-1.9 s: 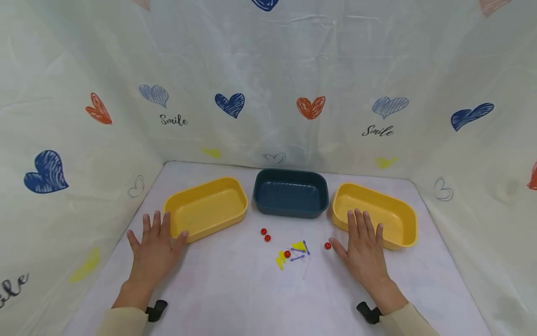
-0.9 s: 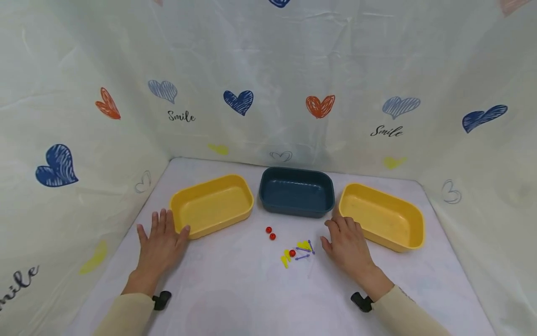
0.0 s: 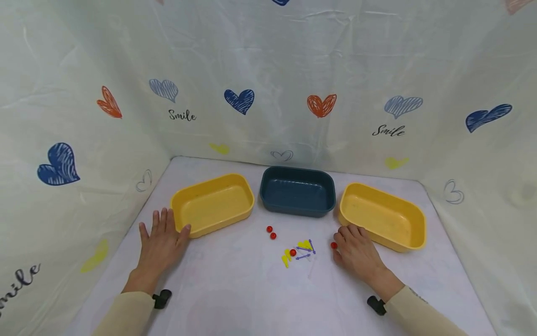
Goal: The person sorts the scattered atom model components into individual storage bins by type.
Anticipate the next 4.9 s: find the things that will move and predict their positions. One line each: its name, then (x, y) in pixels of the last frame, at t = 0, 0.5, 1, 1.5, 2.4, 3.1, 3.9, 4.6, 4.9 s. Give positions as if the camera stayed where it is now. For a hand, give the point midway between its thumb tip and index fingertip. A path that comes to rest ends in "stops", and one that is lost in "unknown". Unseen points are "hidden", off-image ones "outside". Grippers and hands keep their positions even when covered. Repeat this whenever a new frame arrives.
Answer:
red atom ball: (334, 245) (333, 245) (331, 243) (317, 223) (244, 195) (214, 203) (214, 202) (214, 208) (214, 217)
right hand: (336, 248) (336, 247) (334, 246) (319, 226) (246, 195) (217, 203) stops

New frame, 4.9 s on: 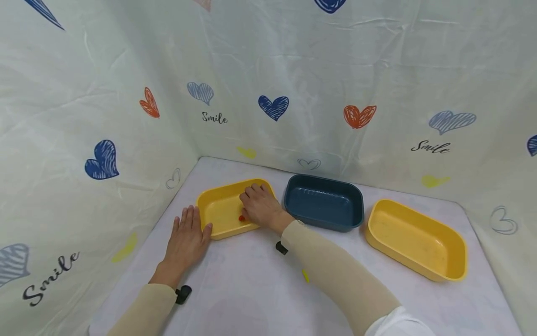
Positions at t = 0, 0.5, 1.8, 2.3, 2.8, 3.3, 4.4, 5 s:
red atom ball: (316, 266) (316, 266) (316, 267) (317, 259) (310, 241) (278, 211) (245, 204) (246, 201)
right hand: (241, 205) (281, 208) (316, 271) (316, 261) (308, 244) (277, 211) (246, 203) (247, 198)

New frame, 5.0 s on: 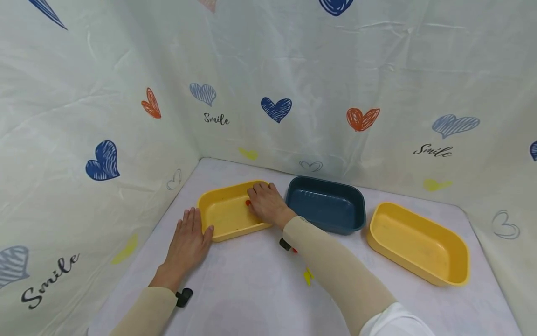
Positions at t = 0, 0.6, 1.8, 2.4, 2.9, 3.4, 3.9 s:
red atom ball: (248, 203) (238, 200) stops
right hand: (249, 200) (251, 198) (291, 243) (297, 252) (295, 252) (297, 250) (297, 247)

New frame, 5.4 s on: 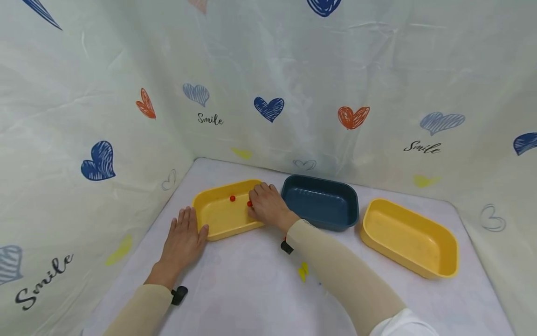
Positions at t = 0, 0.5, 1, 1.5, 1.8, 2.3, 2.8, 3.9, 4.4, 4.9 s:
red atom ball: (249, 203) (248, 203) (247, 203) (266, 215) stops
red atom ball: (288, 239) (288, 239) (288, 239) (288, 239) (288, 239) (288, 239) hidden (288, 241) (282, 230) (279, 221)
right hand: (250, 205) (248, 205) (248, 205) (248, 204) (250, 203) (263, 216) (284, 237) (287, 242) (281, 231) (279, 223)

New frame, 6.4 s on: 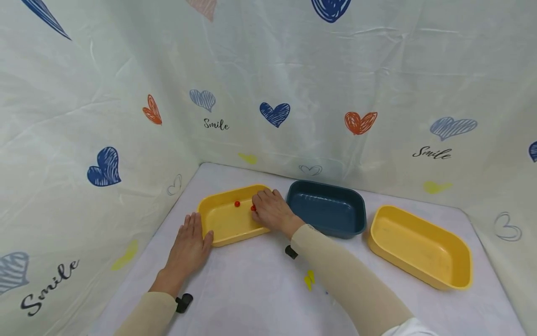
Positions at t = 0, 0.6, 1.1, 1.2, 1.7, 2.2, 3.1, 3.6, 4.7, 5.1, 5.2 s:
red atom ball: (253, 208) (254, 208) hidden hidden hidden (266, 201) stops
right hand: (253, 210) (254, 209) (252, 207) (252, 208) (251, 208) (258, 204) (310, 205) (336, 226) (350, 262) (349, 272) (347, 276)

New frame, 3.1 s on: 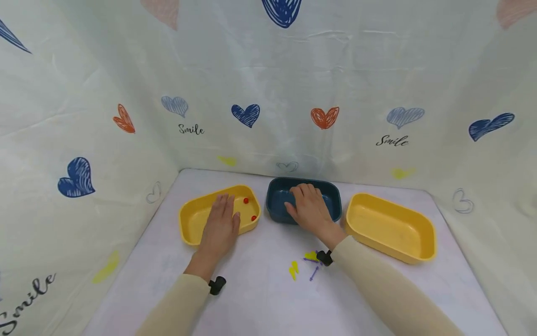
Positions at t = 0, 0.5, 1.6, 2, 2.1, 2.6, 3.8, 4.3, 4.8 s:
thin white bond stick: hidden hidden (321, 279) (321, 279) (321, 279) (321, 278) (329, 253) (322, 227) (312, 200)
left hand: (231, 207) (264, 203) (275, 205) stops
right hand: (286, 198) (311, 216) (327, 249) (326, 258) (325, 262) (325, 271) (339, 254) (332, 229) (323, 202)

